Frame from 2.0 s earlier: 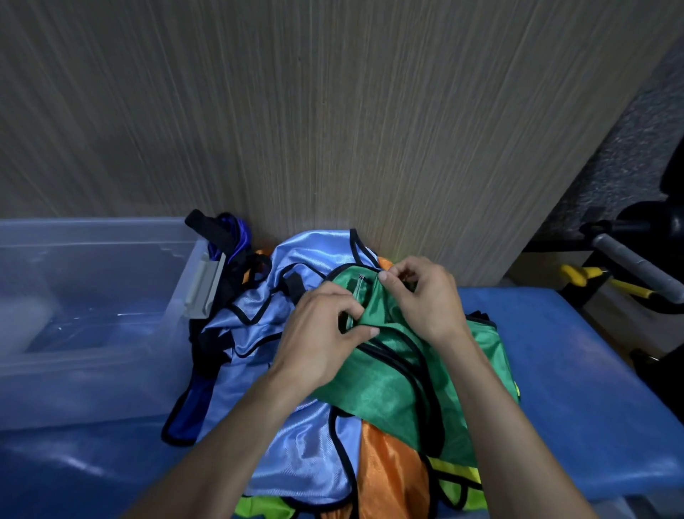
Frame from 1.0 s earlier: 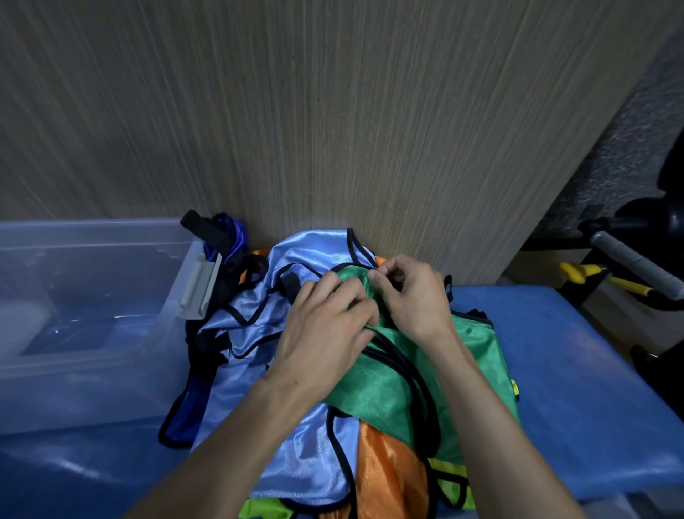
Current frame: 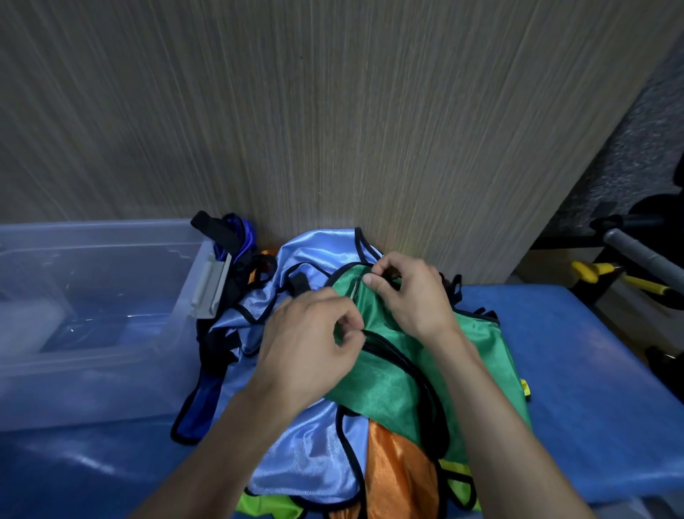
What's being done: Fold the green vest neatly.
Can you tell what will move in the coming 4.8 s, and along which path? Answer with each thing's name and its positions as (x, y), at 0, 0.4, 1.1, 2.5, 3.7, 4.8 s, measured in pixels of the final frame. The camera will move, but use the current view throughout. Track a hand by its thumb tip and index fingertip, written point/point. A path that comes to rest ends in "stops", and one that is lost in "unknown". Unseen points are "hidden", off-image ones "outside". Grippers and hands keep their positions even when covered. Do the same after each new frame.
green vest with black trim: (417, 367) (412, 367) (400, 360) (551, 412) (540, 420) (516, 416)
left hand: (354, 326)/(358, 327) (351, 297)/(332, 325) (339, 278)/(336, 284) (551, 439)/(525, 370) (640, 354)/(631, 349) (511, 339)/(514, 324)
right hand: (363, 275)/(378, 281) (356, 276)/(370, 280) (403, 272)/(417, 253) (627, 405)/(614, 380) (621, 412)/(603, 379) (602, 417)/(613, 399)

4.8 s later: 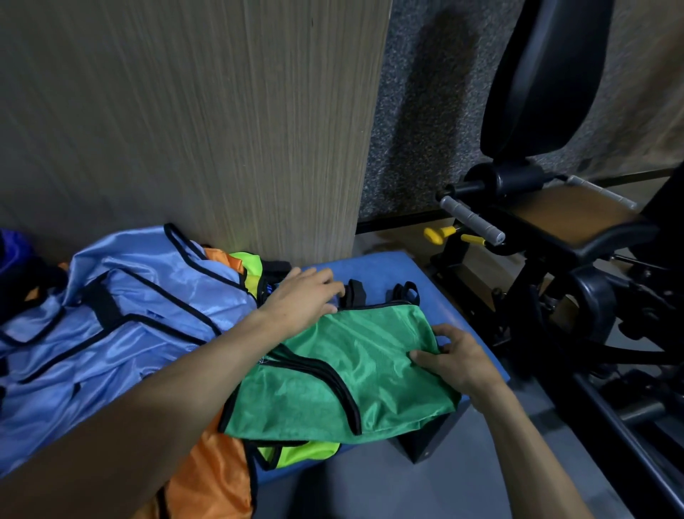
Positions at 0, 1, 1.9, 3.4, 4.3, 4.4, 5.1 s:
green vest with black trim: (344, 372) (392, 369) (395, 366) (330, 359) (329, 363) (330, 366) (333, 348)
left hand: (336, 305)/(341, 291) (371, 331)/(360, 318) (409, 380)/(396, 327) (324, 406)/(301, 384) (292, 404)/(300, 393) (290, 408)/(303, 400) (281, 415)/(284, 404)
right hand: (405, 355)/(418, 338) (453, 334)/(457, 336) (454, 350)/(456, 346) (336, 395)/(338, 397) (381, 432)/(373, 417) (379, 451)/(379, 426) (384, 380)/(374, 370)

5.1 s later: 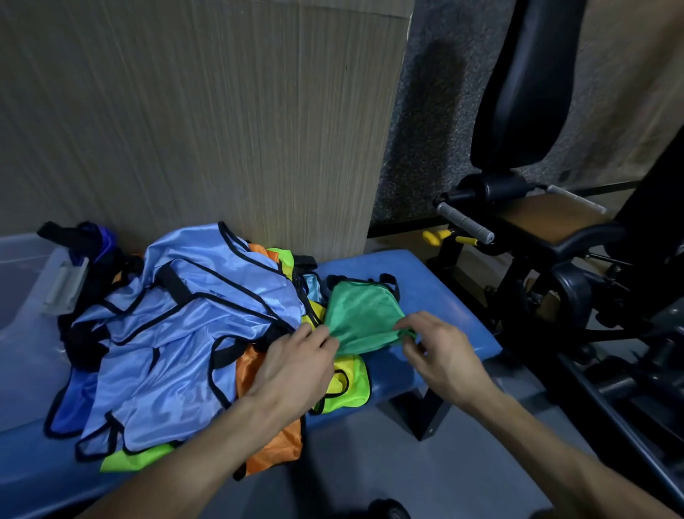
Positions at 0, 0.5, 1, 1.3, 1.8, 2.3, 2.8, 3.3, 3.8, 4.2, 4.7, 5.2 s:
green vest with black trim: (363, 316) (400, 311) (383, 305) (387, 310) (395, 313) (400, 318) (397, 321) (400, 322) (398, 325) (395, 323) (389, 320) (392, 325)
left hand: (323, 369)/(326, 360) (367, 246)/(376, 240) (357, 270)/(349, 269) (366, 302)/(346, 268) (368, 304)/(360, 268) (384, 307)/(389, 294) (418, 350)/(425, 341) (418, 358)/(430, 344) (419, 366)/(421, 356) (414, 365)/(408, 368) (413, 363)/(414, 357) (379, 393)/(360, 371)
right hand: (405, 337)/(397, 331) (444, 252)/(441, 244) (415, 317)/(422, 316) (419, 346)/(422, 326) (425, 334)/(431, 328) (438, 349)/(440, 340) (425, 390)/(447, 390) (444, 387)/(446, 409) (435, 392)/(423, 381) (430, 366)/(432, 368) (426, 351)/(434, 336) (418, 352)/(427, 357)

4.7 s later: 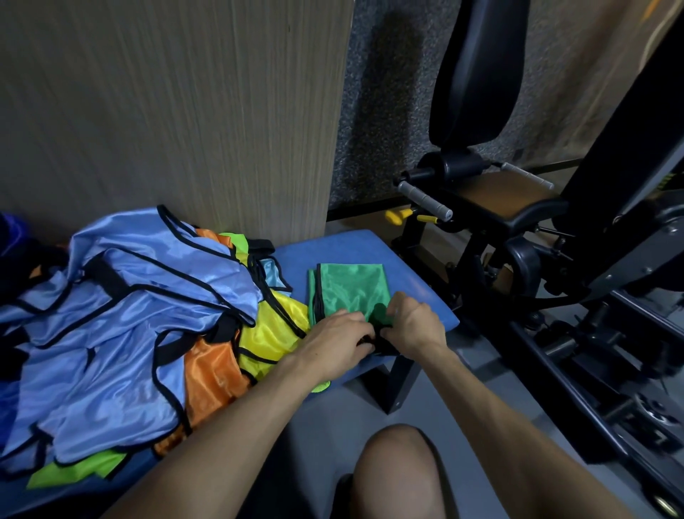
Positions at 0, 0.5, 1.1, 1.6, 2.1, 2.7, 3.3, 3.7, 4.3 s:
green vest with black trim: (349, 301) (351, 306) (352, 305) (353, 305) (353, 306) (353, 307) (357, 306) (363, 316) (357, 314)
left hand: (374, 341)/(374, 335) (338, 375)/(319, 354) (337, 375)/(334, 360) (323, 376)/(325, 362) (325, 347)/(333, 337) (336, 316)/(334, 313) (333, 324)/(321, 326) (332, 304)/(307, 325) (331, 294)/(310, 314)
right hand: (387, 328)/(394, 314) (379, 330)/(387, 334) (375, 366)/(360, 321) (376, 363)/(342, 321) (372, 362)/(341, 325) (399, 362)/(376, 328) (389, 326)/(389, 314) (389, 305)/(389, 312) (383, 292)/(387, 299)

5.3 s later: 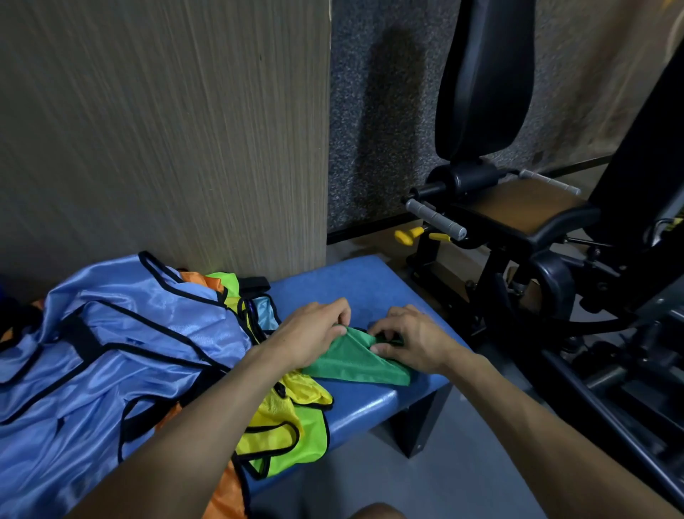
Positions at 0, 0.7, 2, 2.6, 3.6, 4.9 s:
left hand: (346, 325)/(344, 325) (341, 333)/(341, 330) (326, 318)/(333, 319) (324, 330)/(323, 328) (324, 322)/(323, 328) (354, 347)/(359, 318)
right hand: (368, 351)/(367, 341) (372, 335)/(371, 329) (377, 333)/(379, 328) (380, 333)/(377, 328) (383, 324)/(385, 326) (392, 331)/(393, 336)

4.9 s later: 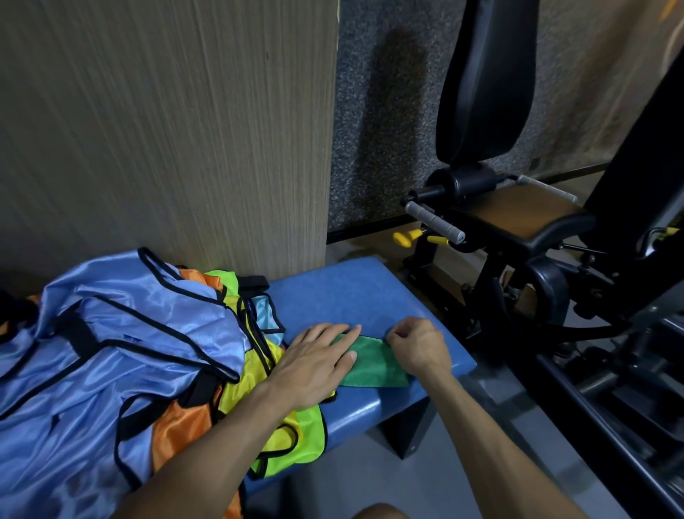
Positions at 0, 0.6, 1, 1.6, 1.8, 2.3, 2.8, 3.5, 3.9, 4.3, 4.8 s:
green vest with black trim: (361, 362) (359, 358) (349, 309) (346, 270) (349, 270) (343, 267) (343, 268) (345, 266) (344, 267) (344, 267) (338, 266)
left hand: (353, 349)/(358, 319) (353, 350)/(351, 320) (361, 333)/(342, 282) (347, 286)/(340, 248) (347, 284)/(344, 252) (337, 279)/(338, 256) (308, 271)/(303, 266) (316, 270)/(318, 265) (318, 268)/(310, 269) (314, 264)/(307, 257) (320, 259)/(318, 263)
right hand: (391, 333)/(391, 338) (382, 330)/(385, 332) (375, 280)/(376, 285) (378, 245)/(376, 254) (378, 244)/(376, 252) (374, 244)/(376, 251) (376, 245)/(377, 253) (370, 248)/(375, 256) (370, 249)/(374, 256) (370, 249)/(374, 256) (358, 258)/(356, 253)

